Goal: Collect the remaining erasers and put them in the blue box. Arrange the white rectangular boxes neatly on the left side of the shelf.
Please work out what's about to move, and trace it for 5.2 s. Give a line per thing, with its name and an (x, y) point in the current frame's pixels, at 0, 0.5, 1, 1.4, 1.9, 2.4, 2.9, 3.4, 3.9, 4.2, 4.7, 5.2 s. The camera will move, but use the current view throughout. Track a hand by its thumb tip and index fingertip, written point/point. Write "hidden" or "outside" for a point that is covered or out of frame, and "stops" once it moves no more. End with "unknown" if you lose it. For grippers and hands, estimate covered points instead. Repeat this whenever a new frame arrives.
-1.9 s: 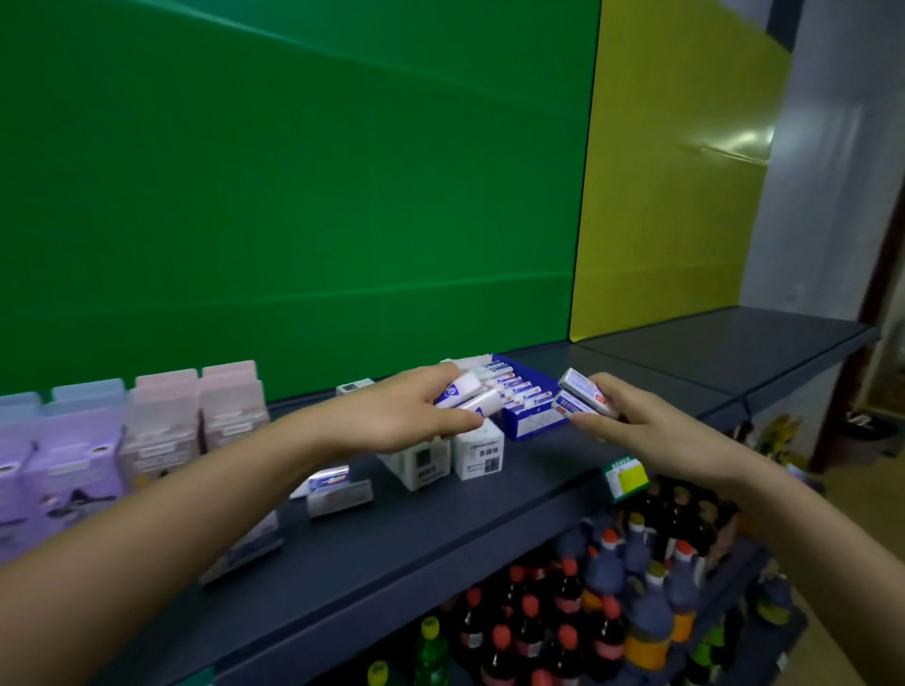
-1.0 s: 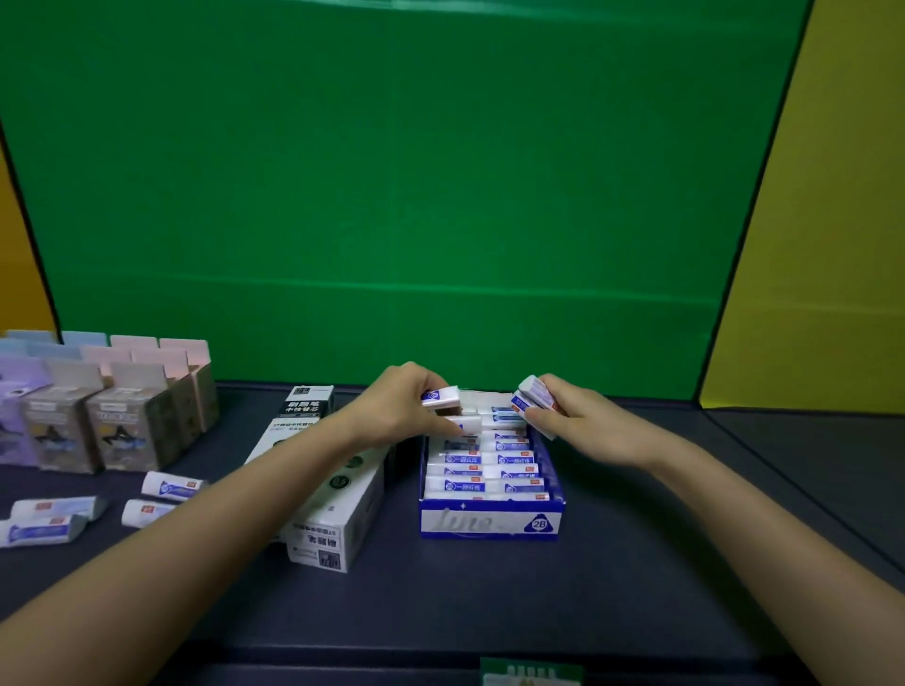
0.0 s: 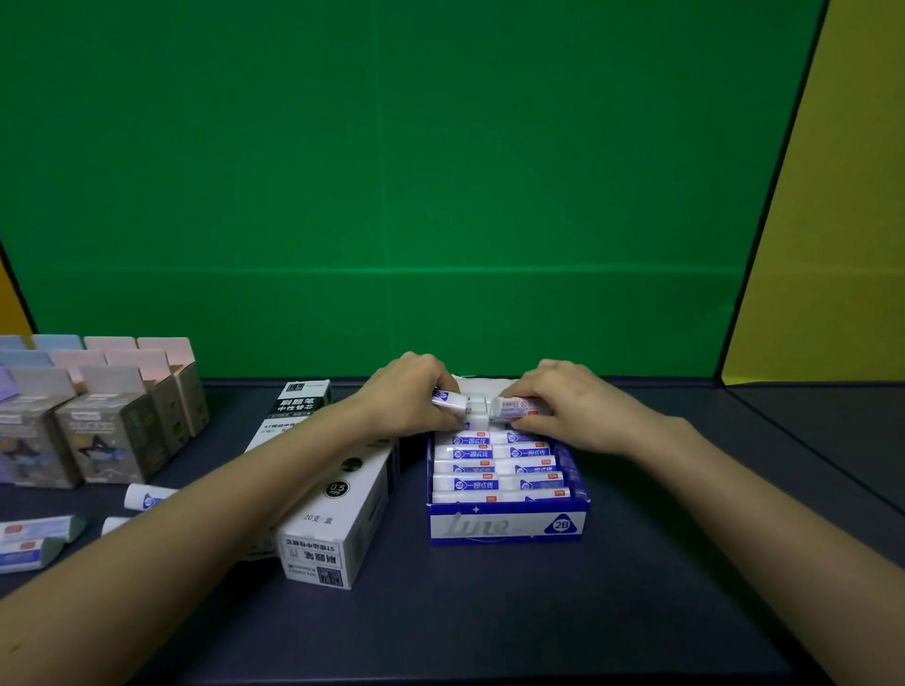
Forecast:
pair of white and blue erasers: (458, 407) (461, 410) (461, 403) (464, 422) (465, 431) (473, 432) (476, 433) hidden hidden hidden hidden hidden
pair of white and blue erasers: (512, 409) (515, 410) (515, 412) (520, 429) (517, 431) (515, 433) (507, 433) hidden hidden hidden hidden hidden
tall white pen refill box: (280, 431) (280, 431) (280, 431) (280, 431) (280, 431) (280, 431) (280, 431) (280, 431) (284, 473) (289, 475) (182, 384) outside
tall white pen refill box: (339, 509) (339, 509) (339, 509) (339, 509) (339, 509) (339, 509) (339, 509) (339, 509) (345, 492) (354, 497) (292, 412) outside
left hand: (467, 420)/(455, 417) (464, 418)/(445, 419) (466, 411)/(456, 408) (472, 442)/(464, 416) (478, 446)/(469, 420) (477, 436)/(464, 422) (465, 432)/(469, 432) (298, 380)/(307, 381) (327, 419)/(268, 394) (322, 429)/(274, 403) (203, 367)/(147, 323) outside
right hand: (505, 413)/(496, 399) (510, 415)/(499, 405) (512, 419)/(502, 405) (514, 438)/(502, 412) (515, 435)/(507, 420) (516, 437)/(508, 423) (509, 427)/(509, 421) (474, 396)/(456, 398) (321, 420)/(391, 392) (305, 445)/(390, 400) (298, 379)/(341, 353) outside

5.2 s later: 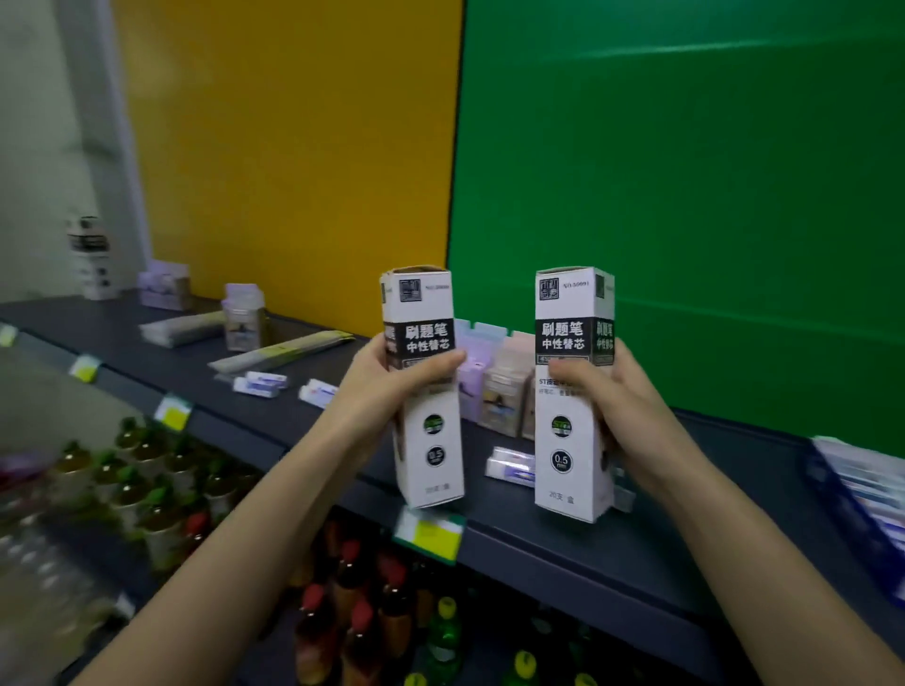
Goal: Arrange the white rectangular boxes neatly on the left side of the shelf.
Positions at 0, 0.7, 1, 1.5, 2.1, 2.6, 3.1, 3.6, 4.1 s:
tall white pen refill box: (424, 388) outside outside (7, 258) (59, 252) (77, 252) stops
tall white pen refill box: (574, 393) (104, 313) (63, 285) (62, 253) (76, 251) (96, 256) (110, 259) (123, 263) (135, 266)
left hand: (469, 363)/(449, 336) outside outside (7, 250)/(12, 229) (53, 249)/(72, 226) (77, 245)/(84, 215) (82, 240)/(91, 205) (77, 269)/(103, 253) (84, 270)/(96, 253)
right hand: (547, 363)/(553, 345) (96, 270)/(111, 280) (44, 253)/(86, 253) (56, 234)/(91, 219) (73, 236)/(105, 221) (87, 240)/(116, 224) (94, 239)/(120, 225) (101, 237)/(127, 229) (106, 240)/(129, 233)

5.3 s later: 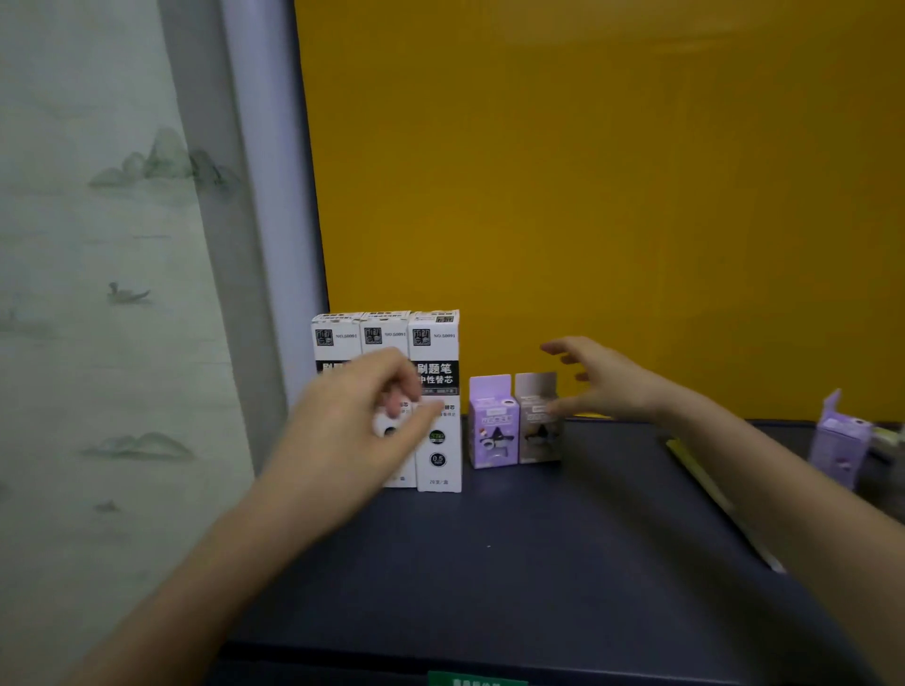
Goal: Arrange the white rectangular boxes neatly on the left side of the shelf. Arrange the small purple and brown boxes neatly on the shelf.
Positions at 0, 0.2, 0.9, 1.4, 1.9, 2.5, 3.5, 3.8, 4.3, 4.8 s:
small purple box: (493, 426) (493, 426) (508, 431) (623, 417) outside outside outside outside outside outside
small brown box: (539, 421) (541, 419) (602, 418) (783, 452) outside outside outside outside outside outside
left hand: (446, 403)/(421, 405) (550, 426)/(538, 393) (513, 415)/(515, 386) (695, 436)/(662, 380) outside outside outside outside outside outside
right hand: (541, 408)/(538, 344) (538, 427)/(535, 372) (605, 421)/(602, 380) (815, 459)/(795, 402) outside unknown

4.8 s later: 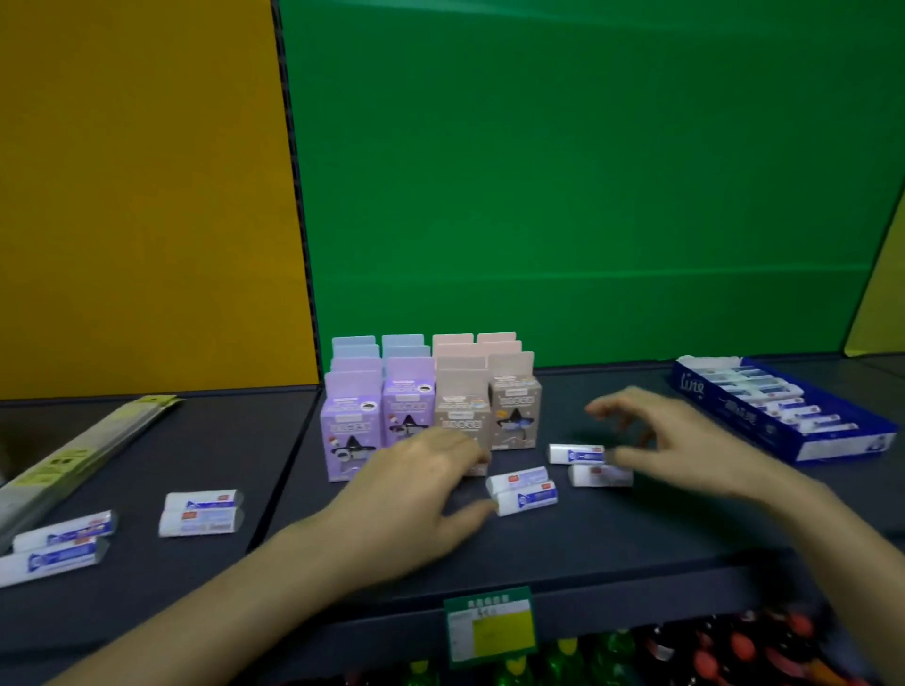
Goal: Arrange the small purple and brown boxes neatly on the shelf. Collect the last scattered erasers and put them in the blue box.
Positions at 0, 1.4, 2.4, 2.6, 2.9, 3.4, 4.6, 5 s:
pair of white and blue erasers: (522, 491) (689, 431) (759, 389) (758, 394) (761, 394) (783, 391) (785, 408) (792, 408)
pair of white and blue erasers: (590, 465) (773, 419) (806, 389) (802, 391) (802, 394) (817, 383) (816, 406) (810, 409)
left hand: (506, 495)/(497, 453) (728, 431)/(665, 446) (777, 398)/(744, 393) (771, 401)/(740, 396) (775, 397)/(743, 393) (797, 399)/(769, 401) (785, 404)/(770, 395) (792, 403)/(777, 407)
right hand: (598, 450)/(576, 412) (757, 415)/(758, 437) (801, 393)/(777, 380) (794, 395)/(771, 383) (796, 397)/(773, 385) (803, 384)/(789, 386) (815, 410)/(790, 395) (818, 410)/(798, 403)

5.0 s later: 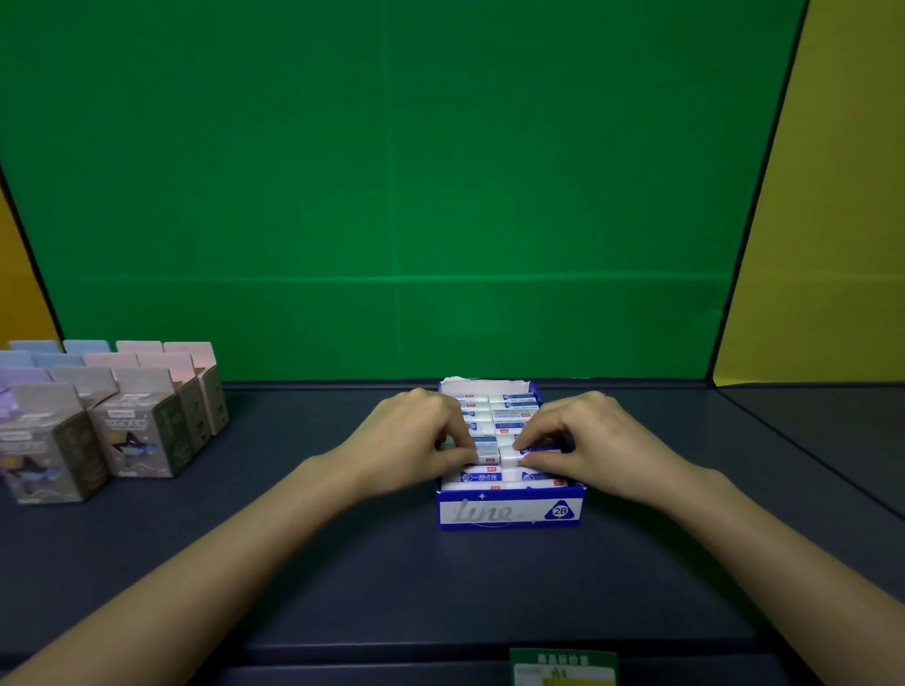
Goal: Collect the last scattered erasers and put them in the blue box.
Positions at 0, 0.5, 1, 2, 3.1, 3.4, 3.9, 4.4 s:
pair of white and blue erasers: hidden hidden outside outside outside outside outside (138, 545)
left hand: (480, 447)/(478, 450) (474, 453)/(468, 458) (299, 477)/(309, 471) outside outside outside outside (147, 578)/(160, 584)
right hand: (520, 459)/(511, 447) (525, 450)/(516, 452) (401, 467)/(388, 472) outside outside outside outside outside

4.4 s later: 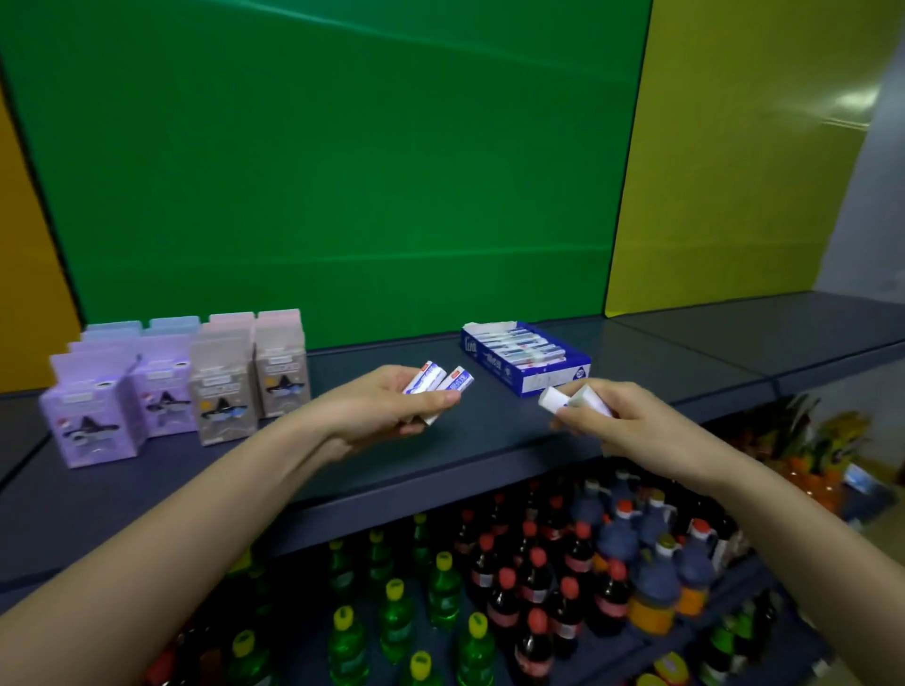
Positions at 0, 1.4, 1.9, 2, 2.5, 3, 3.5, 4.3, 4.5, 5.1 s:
pair of white and blue erasers: (437, 386) (517, 358) (517, 359) (518, 354) (531, 335) (531, 335) (530, 362) stops
pair of white and blue erasers: (574, 403) (556, 350) (559, 347) (559, 344) (566, 330) (562, 328) (558, 351) (556, 359) stops
left hand: (460, 394)/(458, 402) (530, 364)/(520, 359) (528, 363)/(513, 366) (537, 358)/(511, 361) (558, 332)/(526, 343) (545, 343)/(529, 343) (537, 362)/(527, 355) (542, 365)/(534, 360) stops
right hand: (551, 406)/(558, 422) (550, 353)/(529, 344) (551, 350)/(541, 354) (551, 347)/(544, 353) (561, 324)/(561, 331) (564, 332)/(551, 321) (562, 356)/(546, 344) (564, 363)/(549, 356) stops

